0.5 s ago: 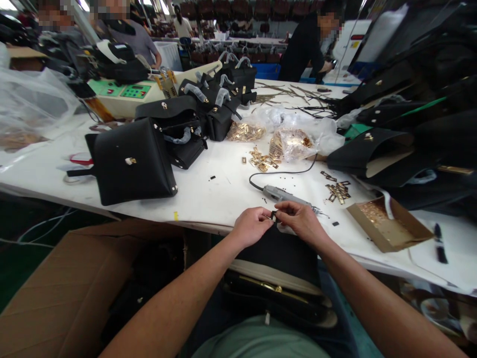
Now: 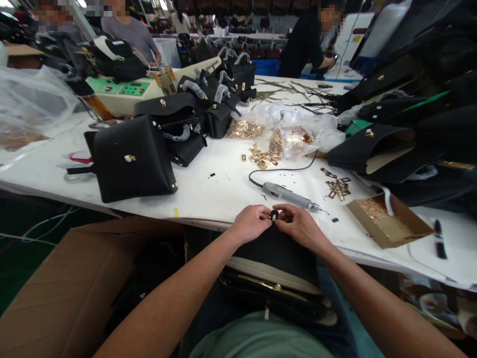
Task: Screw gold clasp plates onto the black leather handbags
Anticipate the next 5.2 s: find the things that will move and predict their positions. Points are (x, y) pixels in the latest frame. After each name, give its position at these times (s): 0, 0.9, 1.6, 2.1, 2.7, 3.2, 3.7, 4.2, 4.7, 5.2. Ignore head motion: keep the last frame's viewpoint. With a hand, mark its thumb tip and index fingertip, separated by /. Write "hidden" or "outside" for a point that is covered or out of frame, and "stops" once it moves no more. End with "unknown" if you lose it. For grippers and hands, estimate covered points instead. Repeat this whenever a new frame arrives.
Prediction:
black leather handbag: (277, 268) (275, 269) (277, 268) (277, 268) (277, 266) (275, 268) (277, 264) (275, 254) (275, 255) (279, 264)
gold clasp backing plate: hidden hidden hidden hidden hidden hidden hidden hidden (328, 191) (295, 205)
right hand: (278, 223)/(272, 211) (277, 215)/(271, 214) (275, 212)/(274, 215) (275, 211)/(273, 216) (276, 211)/(273, 210) (279, 219)/(274, 216) (279, 219)/(273, 214) (335, 194)/(332, 193) (333, 196)/(331, 194) (297, 197)/(297, 195)

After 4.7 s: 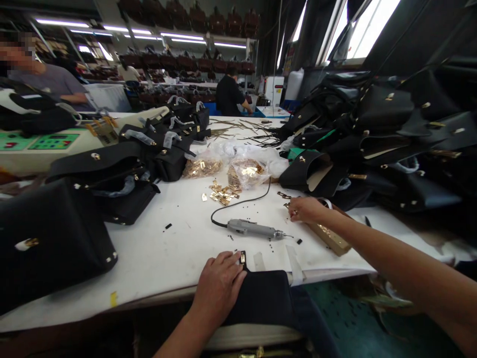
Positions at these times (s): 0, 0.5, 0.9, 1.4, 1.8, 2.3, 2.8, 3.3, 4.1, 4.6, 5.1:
black leather handbag: (253, 314) (259, 326) (256, 330) (256, 328) (256, 327) (255, 322) (254, 321) (254, 323) (255, 326) (255, 314) (253, 317)
gray electric screwdriver: (254, 230) (254, 230) (254, 230) (254, 230) (254, 230) (254, 230) (254, 230) (254, 230) (254, 230) (250, 228) (314, 194)
gold clasp backing plate: (289, 216) (262, 243) (243, 261) (244, 263) (243, 260) (243, 258) stops
left hand: (241, 272)/(245, 271) (244, 276)/(245, 276) (246, 277)/(246, 274) (246, 275)/(244, 269) (245, 275)/(247, 268) (244, 274)/(247, 265) (245, 273)/(247, 266) (245, 273)/(247, 265) stops
right hand: (294, 219)/(292, 218) (261, 235)/(261, 231) (244, 253)/(245, 254) (244, 255)/(243, 258) (244, 254)/(243, 256) (246, 262)/(244, 258) (248, 263)/(244, 257) (248, 262)/(247, 267) (248, 262)/(245, 267) (258, 235)/(257, 227) (301, 191)/(304, 197)

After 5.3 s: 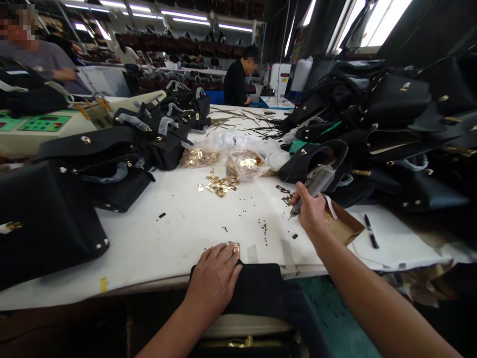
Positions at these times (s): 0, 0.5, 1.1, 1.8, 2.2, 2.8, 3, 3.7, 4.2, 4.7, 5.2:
black leather handbag: (244, 308) (246, 309) (242, 324) (242, 324) (241, 322) (241, 323) (241, 322) (241, 323) stops
gray electric screwdriver: (312, 190) (308, 189) (265, 208) (254, 214) (258, 209) (250, 208) (249, 209) (242, 211) (249, 207) (251, 209) (252, 217)
right hand: (298, 184)/(301, 194) (294, 183)/(298, 193) (251, 205)/(255, 219) (238, 215)/(244, 228) (241, 209)/(246, 223) (231, 212)/(236, 226) (229, 214)/(234, 229) (223, 221)/(229, 231) (230, 215)/(236, 227) (234, 212)/(239, 224) (234, 225)/(240, 237)

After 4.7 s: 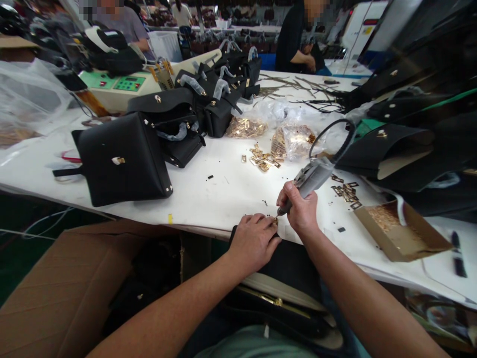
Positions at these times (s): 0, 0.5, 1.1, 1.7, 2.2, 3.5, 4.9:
gray electric screwdriver: (305, 185) (309, 193) (311, 197) (312, 196) (317, 195) (318, 197) (288, 194)
left hand: (280, 240)/(279, 230) (281, 237)/(280, 232) (280, 238)/(281, 230) (280, 240)/(280, 230) (281, 239)/(281, 230) (280, 236)/(282, 230) (282, 239)/(275, 221)
right hand: (286, 184)/(286, 198) (287, 196)/(288, 210) (293, 195)/(292, 209) (293, 193)/(291, 209) (297, 193)/(296, 208) (299, 194)/(297, 210) (264, 202)/(272, 212)

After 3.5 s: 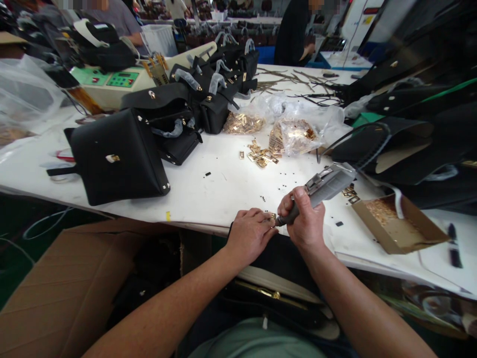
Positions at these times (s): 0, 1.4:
gray electric screwdriver: (315, 191) (285, 189)
left hand: (277, 231)/(279, 225) (279, 234)/(272, 216)
right hand: (295, 189)/(293, 205) (261, 198)/(269, 208)

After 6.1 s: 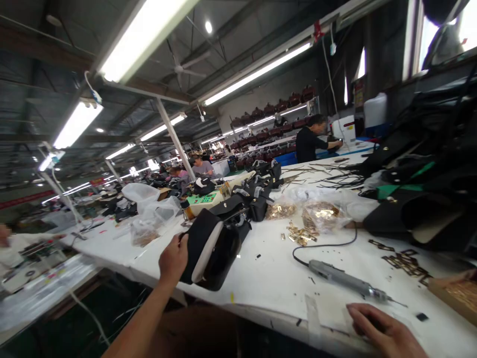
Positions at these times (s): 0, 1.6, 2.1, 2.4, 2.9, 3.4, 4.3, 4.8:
black leather handbag: (210, 251) outside outside outside outside outside (356, 342) (351, 338)
left hand: (188, 238)/(188, 237) (339, 324)/(347, 347) (336, 321)/(349, 332) unknown
right hand: (347, 309)/(345, 313) (353, 345)/(346, 330) (362, 325)/(378, 337) outside outside (412, 328)/(420, 333) (340, 239)/(340, 239) (320, 234)/(319, 235)

